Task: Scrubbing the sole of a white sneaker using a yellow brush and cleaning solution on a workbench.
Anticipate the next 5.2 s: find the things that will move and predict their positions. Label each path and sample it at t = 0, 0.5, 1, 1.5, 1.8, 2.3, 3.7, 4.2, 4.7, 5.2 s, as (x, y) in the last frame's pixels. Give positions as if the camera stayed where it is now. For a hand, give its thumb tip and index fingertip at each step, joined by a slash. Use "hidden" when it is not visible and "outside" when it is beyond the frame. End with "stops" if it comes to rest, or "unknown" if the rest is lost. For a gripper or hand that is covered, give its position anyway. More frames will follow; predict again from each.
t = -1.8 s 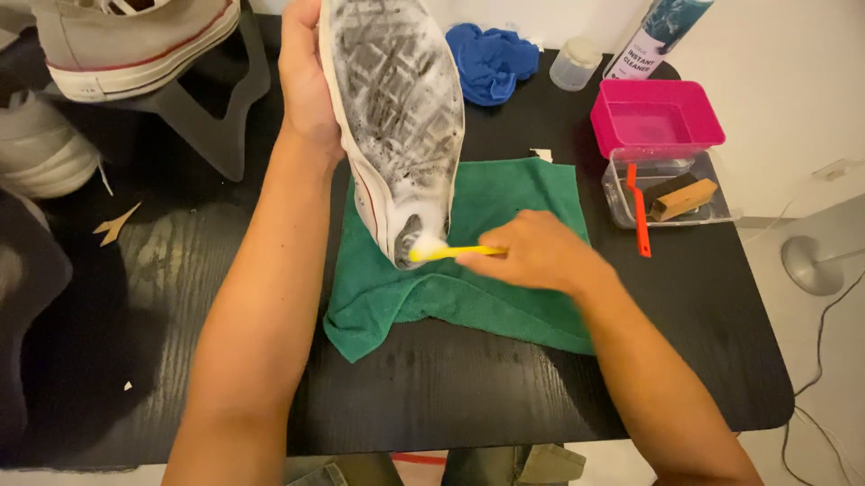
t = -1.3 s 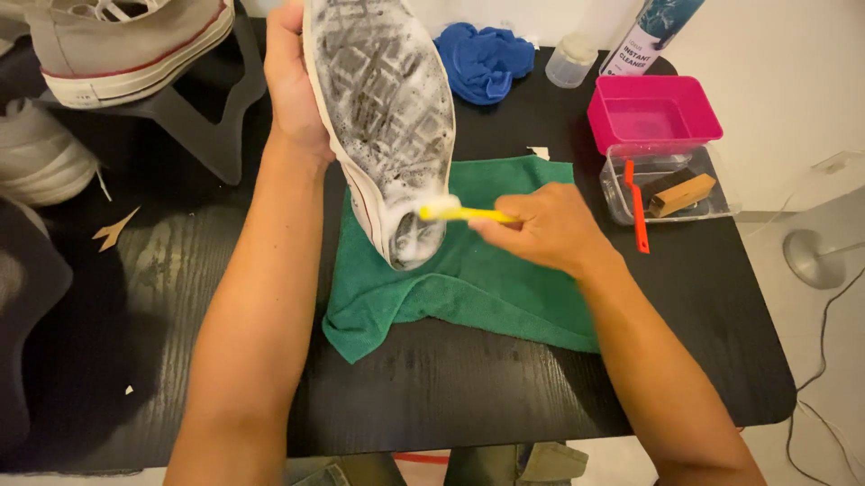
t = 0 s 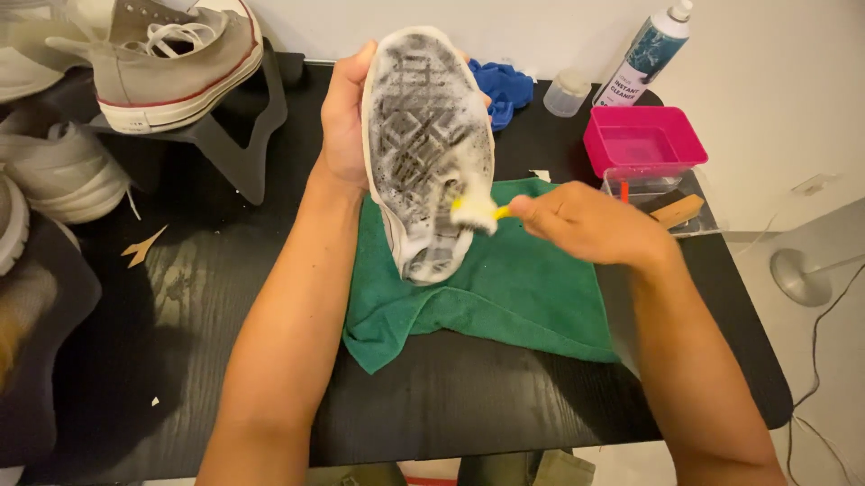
white sneaker with foamy sole: (426, 153) (439, 164) (437, 154) (416, 145) (410, 144) (418, 147) (443, 149) (459, 152) (448, 151) (460, 160)
yellow brush: (506, 211) (491, 252) (527, 215) (533, 235) (498, 232) (486, 238) (503, 167) (512, 192) (512, 193) (523, 150)
left hand: (372, 49)/(465, 64) (392, 59)/(489, 84) (386, 45)/(472, 59) (352, 41)/(397, 65) (351, 40)/(419, 54) (360, 40)/(431, 49) (392, 45)/(441, 78) (414, 47)/(478, 72) (404, 43)/(472, 63) (421, 48)/(488, 74)
right hand: (512, 200)/(570, 225) (490, 242)/(547, 266) (534, 232)/(537, 247) (543, 248)/(533, 246) (505, 239)/(506, 240) (490, 246)/(492, 250) (514, 183)/(513, 184) (523, 211)/(518, 194) (519, 215)/(524, 202) (532, 166)/(527, 165)

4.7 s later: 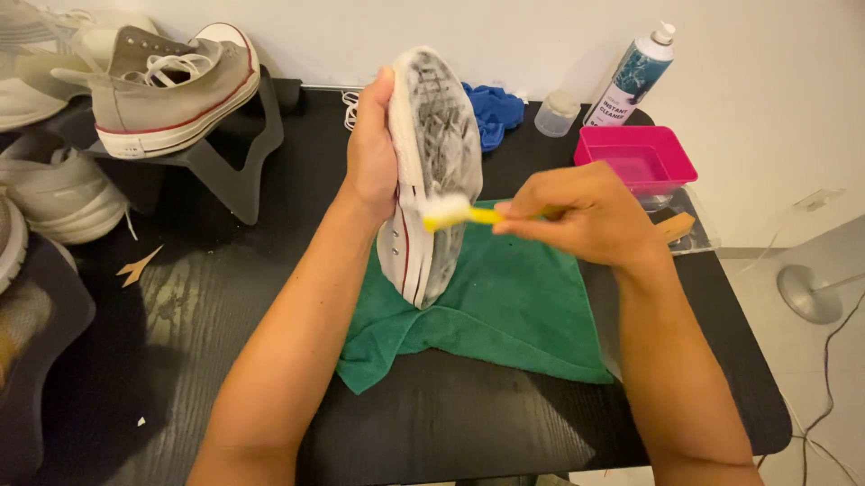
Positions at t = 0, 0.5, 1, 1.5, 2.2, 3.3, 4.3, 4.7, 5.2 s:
white sneaker with foamy sole: (430, 175) (440, 184) (443, 184) (451, 188) (417, 181) (413, 177) (417, 177) (413, 176) (425, 176)
yellow brush: (492, 216) (502, 174) (503, 183) (531, 114) (507, 176) (468, 240) (453, 223) (470, 240) (486, 274)
left hand: (384, 74)/(451, 91) (398, 79)/(465, 102) (405, 84)/(464, 82) (425, 90)/(480, 85) (358, 75)/(436, 88) (356, 71)/(424, 73) (358, 72)/(401, 100) (354, 73)/(390, 99) (383, 61)/(434, 64)
right hand: (498, 237)/(503, 224) (510, 190)/(506, 188) (506, 201)/(516, 194) (538, 140)/(543, 149) (517, 197)/(512, 193) (477, 254)/(468, 255) (464, 240)/(454, 224) (480, 259)/(484, 255) (493, 290)/(505, 294)

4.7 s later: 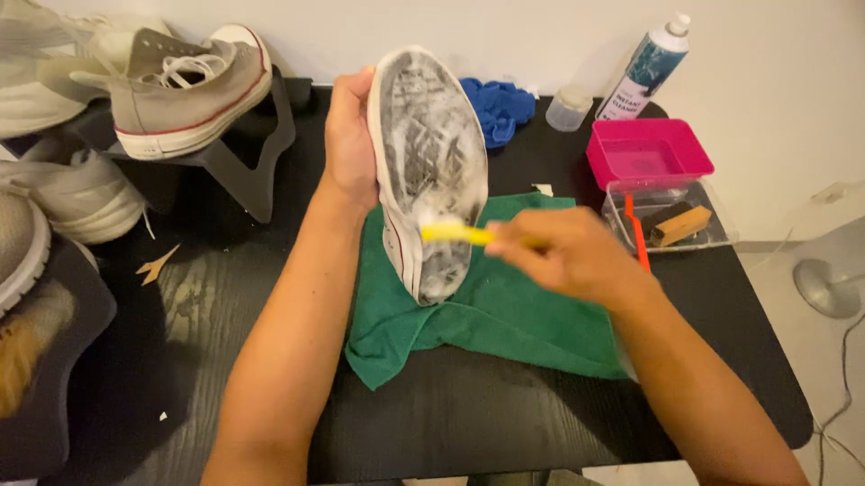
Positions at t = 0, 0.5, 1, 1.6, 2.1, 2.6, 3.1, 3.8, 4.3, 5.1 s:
white sneaker with foamy sole: (427, 173) (440, 172) (447, 179) (437, 172) (407, 171) (401, 176) (393, 173) (396, 173) (405, 176) (398, 205)
yellow brush: (484, 236) (500, 270) (514, 243) (501, 301) (479, 294) (487, 289) (498, 276) (493, 265) (494, 291) (487, 283)
left hand: (368, 70)/(404, 96) (399, 57)/(448, 60) (433, 67)/(461, 69) (392, 62)/(441, 52) (348, 72)/(353, 103) (340, 78)/(347, 98) (334, 74)/(339, 101) (333, 73)/(352, 95) (348, 70)/(396, 57) (356, 91)/(411, 101)
right hand: (494, 255)/(497, 251) (507, 286)/(519, 290) (522, 258)/(528, 248) (507, 311)/(508, 317) (481, 303)/(484, 309) (489, 296)/(478, 294) (504, 283)/(492, 282) (499, 275)/(497, 271) (501, 303)/(505, 301) (490, 297)/(481, 280)

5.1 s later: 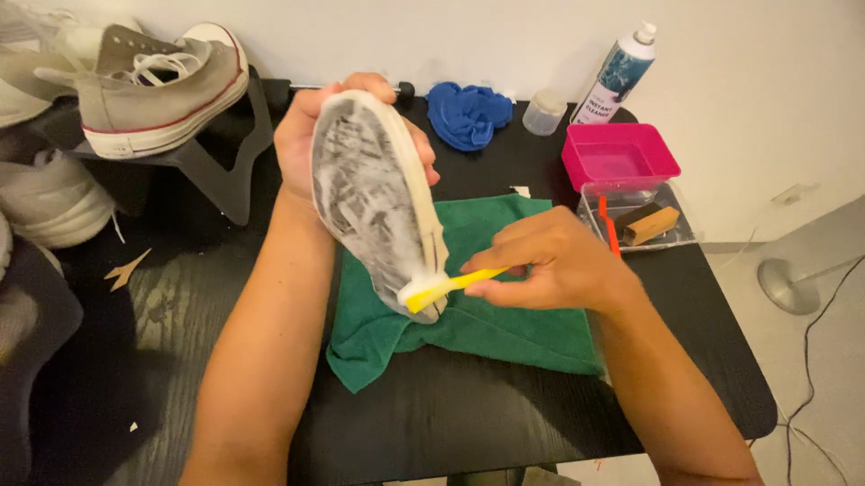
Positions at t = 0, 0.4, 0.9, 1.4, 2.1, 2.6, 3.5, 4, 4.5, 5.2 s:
white sneaker with foamy sole: (380, 203) (421, 199) (425, 204) (441, 205) (437, 203) (428, 203) (427, 209) (411, 207) (392, 184) (400, 188)
yellow brush: (468, 279) (515, 166) (502, 155) (509, 141) (497, 155) (480, 174) (476, 222) (482, 166) (453, 199) (501, 163)
left hand: (338, 90)/(392, 100) (391, 88)/(445, 94) (382, 83)/(425, 91) (402, 120)/(455, 91) (400, 131)/(445, 98) (388, 128)/(437, 94) (386, 113)/(451, 85) (362, 98)/(404, 79) (326, 88)/(376, 64) (345, 86)/(418, 79)
right hand: (470, 293)/(462, 276) (525, 177)/(510, 165) (525, 179)/(499, 153) (534, 164)/(515, 171) (531, 174)/(503, 151) (512, 202)/(483, 183) (480, 223)/(526, 247) (494, 164)/(519, 217) (465, 198)/(491, 249) (505, 169)/(521, 199)

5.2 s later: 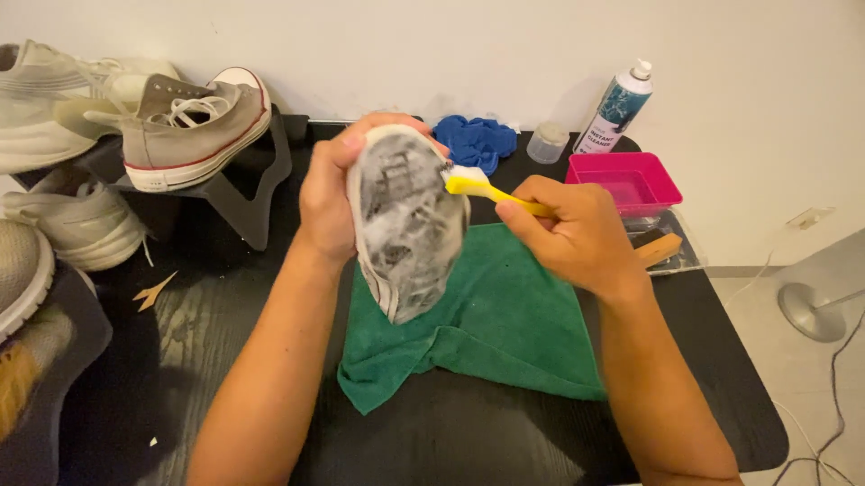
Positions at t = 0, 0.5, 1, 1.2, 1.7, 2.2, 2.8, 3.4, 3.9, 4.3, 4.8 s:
white sneaker with foamy sole: (407, 223) (403, 219) (381, 232) (370, 232) (384, 213) (393, 208) (419, 221) (435, 224) (451, 232) (460, 233) (454, 230)
yellow brush: (501, 197) (501, 229) (487, 247) (476, 266) (466, 254) (478, 268) (492, 197) (498, 192) (515, 195) (529, 188) (529, 177)
left hand: (357, 135)/(422, 126) (350, 129)/(408, 115) (327, 146)/(391, 153) (309, 143)/(370, 146) (321, 121)/(377, 119) (335, 115)/(382, 104) (377, 128)/(419, 115) (398, 135)/(452, 123) (424, 145)/(479, 134) (440, 150)/(491, 141) (430, 147)/(484, 136)
right hand: (505, 203)/(521, 230) (500, 235)/(532, 256) (484, 249)/(484, 262) (472, 276)/(486, 281) (469, 260)/(461, 265) (486, 277)/(480, 273) (506, 208)/(494, 203) (505, 198)/(537, 238) (520, 203)/(556, 246) (535, 196)/(562, 244) (534, 188)/(560, 235)

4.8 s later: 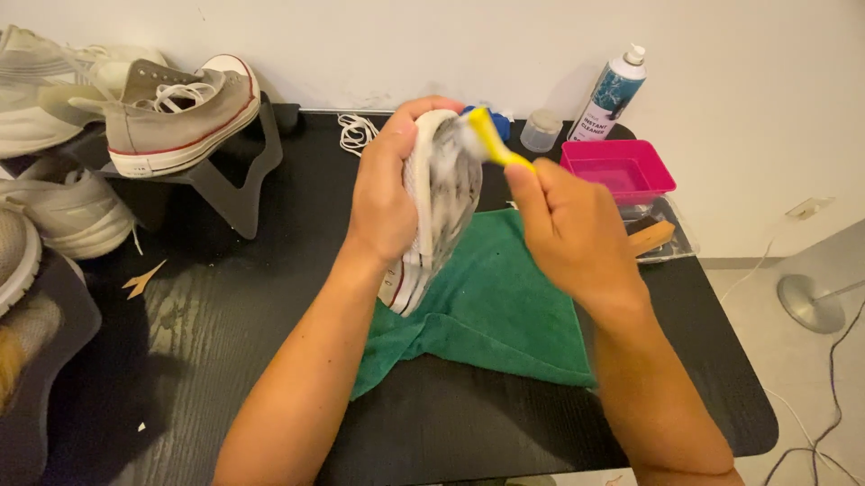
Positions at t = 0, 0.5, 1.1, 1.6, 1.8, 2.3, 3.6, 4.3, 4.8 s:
white sneaker with foamy sole: (432, 211) (414, 203) (402, 201) (406, 203) (428, 213) (433, 213) (418, 204) (413, 203) (402, 196)
yellow brush: (511, 158) (475, 176) (458, 188) (481, 167) (496, 167) (486, 193) (492, 172) (485, 193) (464, 219)
left hand: (406, 125)/(463, 115) (369, 112)/(427, 100) (358, 116)/(415, 99) (366, 116)/(421, 99) (419, 128)/(468, 124) (413, 123)/(473, 125) (375, 113)/(441, 110) (377, 114)/(437, 108) (349, 96)/(412, 95)
right hand: (515, 169)/(542, 217) (479, 188)/(507, 226) (463, 200)/(492, 235) (486, 175)/(522, 215) (519, 174)/(532, 221) (490, 206)/(527, 244) (498, 185)/(522, 229) (489, 199)/(527, 237) (467, 225)/(512, 252)

